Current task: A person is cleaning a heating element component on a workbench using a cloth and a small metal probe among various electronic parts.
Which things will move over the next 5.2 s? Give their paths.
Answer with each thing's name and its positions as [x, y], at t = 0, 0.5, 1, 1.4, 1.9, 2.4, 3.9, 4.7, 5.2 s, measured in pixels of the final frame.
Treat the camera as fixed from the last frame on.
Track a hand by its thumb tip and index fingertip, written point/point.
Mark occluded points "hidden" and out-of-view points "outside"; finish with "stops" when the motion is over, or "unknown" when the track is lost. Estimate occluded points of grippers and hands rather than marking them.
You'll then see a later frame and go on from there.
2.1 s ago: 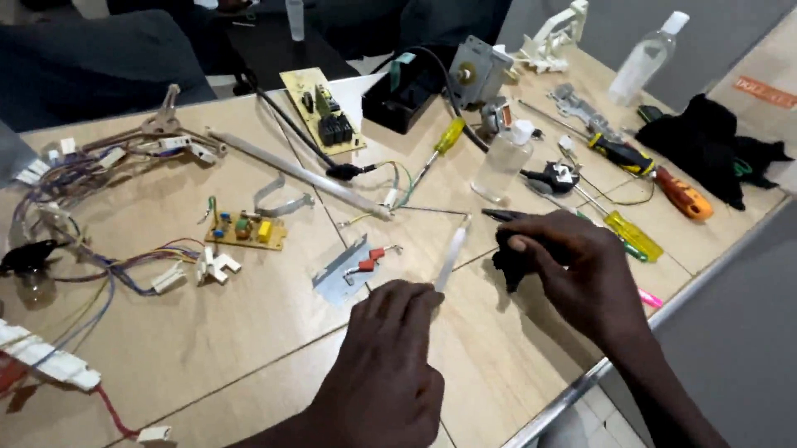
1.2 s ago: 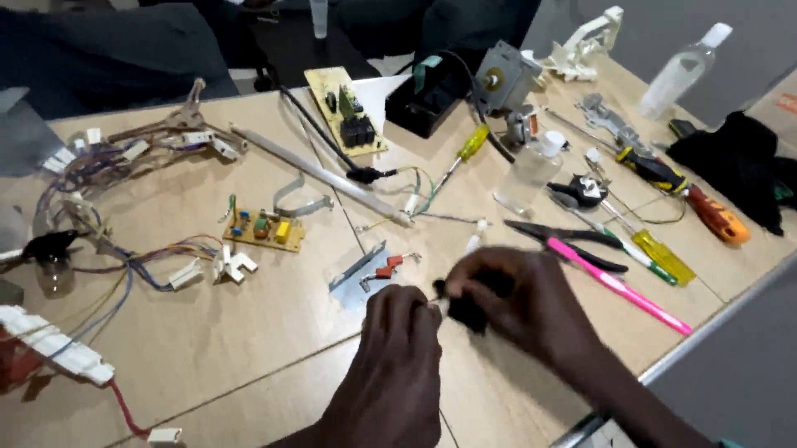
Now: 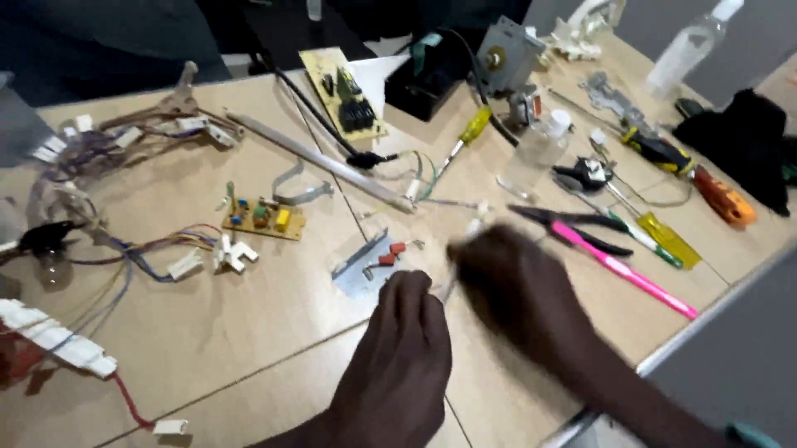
white glass heating element tube: [446, 292] [457, 276] [449, 295] [451, 295] [447, 299] [444, 304] [443, 292] [466, 309] [467, 304]
small black cloth: [473, 268] [460, 308] [479, 259] [484, 255] [470, 276] [523, 237] [455, 250] [467, 250] [473, 255]
left hand: [418, 354]/[431, 320] [422, 357]/[437, 306] [417, 360]/[434, 328] [416, 362]/[432, 323] [414, 356]/[435, 329] [418, 366]/[409, 341] [461, 275]/[445, 315] [479, 302]/[465, 363] [476, 300]/[460, 367]
right hand: [468, 273]/[460, 276] [455, 320]/[433, 292] [473, 270]/[454, 247] [477, 252]/[458, 241] [480, 282]/[453, 258] [537, 220]/[522, 203] [476, 249]/[469, 261] [495, 247]/[484, 191] [495, 253]/[497, 201]

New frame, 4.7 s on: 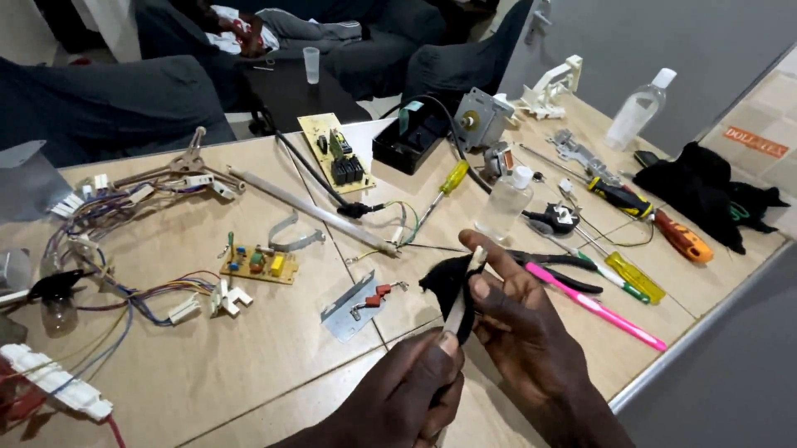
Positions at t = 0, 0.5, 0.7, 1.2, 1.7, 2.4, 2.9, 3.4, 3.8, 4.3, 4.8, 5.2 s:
white glass heating element tube: [447, 341] [448, 337] [451, 339] [442, 330] [445, 343] [428, 355] [433, 319] [426, 313] [409, 324] [416, 309] [426, 306] [435, 306]
small black cloth: [448, 289] [454, 293] [451, 300] [442, 282] [437, 307] [424, 304] [405, 283] [433, 300] [423, 310] [423, 314] [434, 323] [450, 318]
left hand: [458, 334]/[448, 392] [455, 333]/[444, 396] [458, 341]/[444, 412] [461, 331]/[444, 386] [455, 328]/[444, 396] [429, 308]/[439, 324] [398, 291]/[419, 297] [441, 296]/[416, 286] [423, 255]/[430, 320] [430, 272]/[447, 324] [436, 287]/[456, 317] [433, 285]/[438, 270]
right hand: [471, 285]/[462, 235] [472, 291]/[475, 244] [465, 283]/[468, 258] [458, 263]/[449, 238] [464, 298]/[437, 277] [463, 245]/[431, 282] [436, 196]/[449, 232] [414, 211]/[443, 242] [430, 204]/[422, 253] [410, 203]/[437, 258] [400, 225]/[443, 277] [414, 218]/[445, 259]

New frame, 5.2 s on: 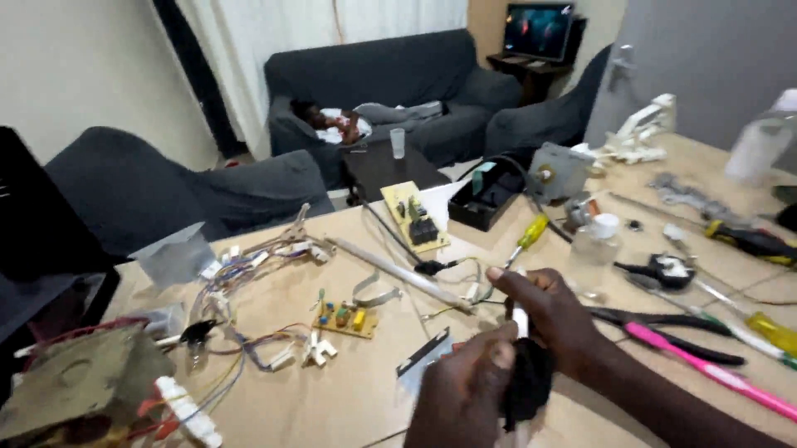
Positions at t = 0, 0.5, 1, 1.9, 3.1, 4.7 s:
white glass heating element tube: [513, 367] [497, 382] [510, 368] [495, 370] [476, 360] [514, 355]
small black cloth: [528, 380] [527, 432] [525, 402] [496, 395] [485, 405] hidden
left hand: [503, 340]/[514, 327] [516, 346]/[545, 387] [508, 359]/[545, 375] [503, 355]/[506, 399] [479, 340]/[496, 383] unknown
right hand: [487, 274]/[524, 316] [481, 261]/[511, 311] [506, 247]/[524, 293] [487, 257]/[507, 309] [473, 283]/[449, 288] [501, 254]/[506, 292]

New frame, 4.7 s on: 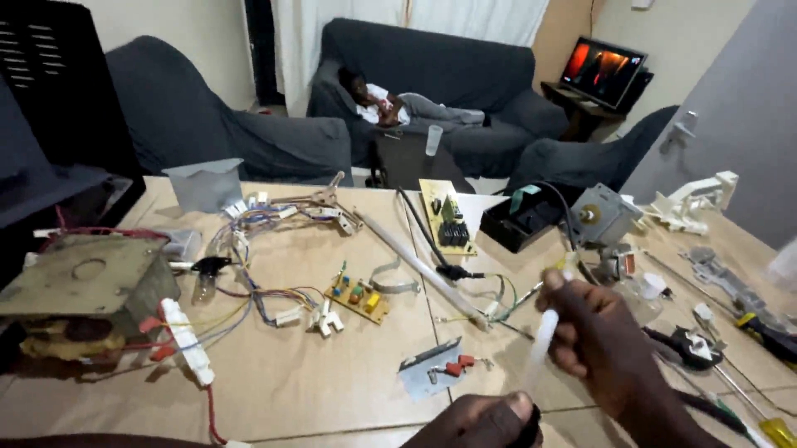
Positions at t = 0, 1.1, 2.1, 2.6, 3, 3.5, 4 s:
white glass heating element tube: [529, 383] [525, 387] [501, 406] [512, 390] [525, 398] [532, 394] [500, 408]
small black cloth: hidden [513, 426] [506, 439] [506, 435] outside outside [513, 433]
right hand: [546, 279]/[537, 318] [533, 283]/[566, 373] [536, 295]/[517, 323] [540, 273]/[543, 318] [540, 276]/[549, 326] [548, 280]/[560, 331] [485, 309]/[527, 373]

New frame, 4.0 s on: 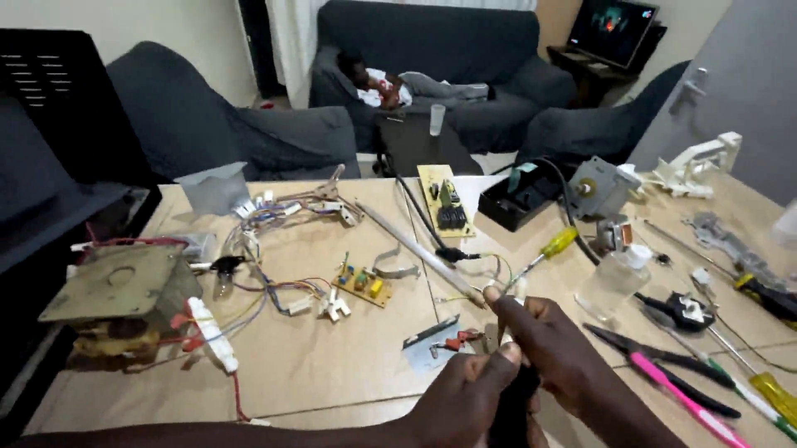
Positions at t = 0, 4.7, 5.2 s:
small black cloth: [514, 401] outside [531, 375]
left hand: [522, 342]/[540, 409] [512, 383]/[526, 366] outside/[553, 388]

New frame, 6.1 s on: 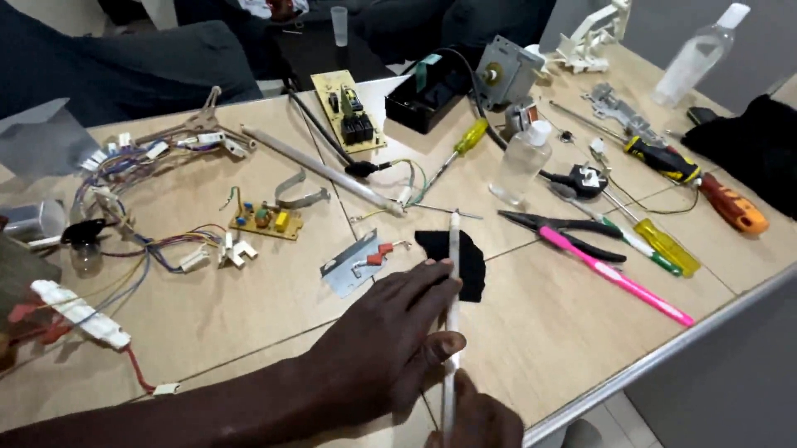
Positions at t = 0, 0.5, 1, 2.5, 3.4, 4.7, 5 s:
white glass heating element tube: [452, 321] [437, 318] [442, 298] [444, 306] [448, 313] [441, 314] [439, 312]
small black cloth: [455, 263] [455, 263] [455, 263] [455, 263] [468, 269] [450, 243] [448, 247]
left hand: [457, 341]/[458, 283] [454, 336]/[451, 285] [459, 344]/[453, 287] [459, 343]/[457, 289] [472, 364]/[447, 318] [441, 362]/[425, 338] [438, 361]/[425, 339]
right hand: [434, 432]/[459, 371] [572, 261]/[595, 233] [520, 185]/[535, 171] [517, 169]/[539, 164] [489, 257]/[492, 261] [437, 260]/[439, 263] [446, 258]/[439, 257]

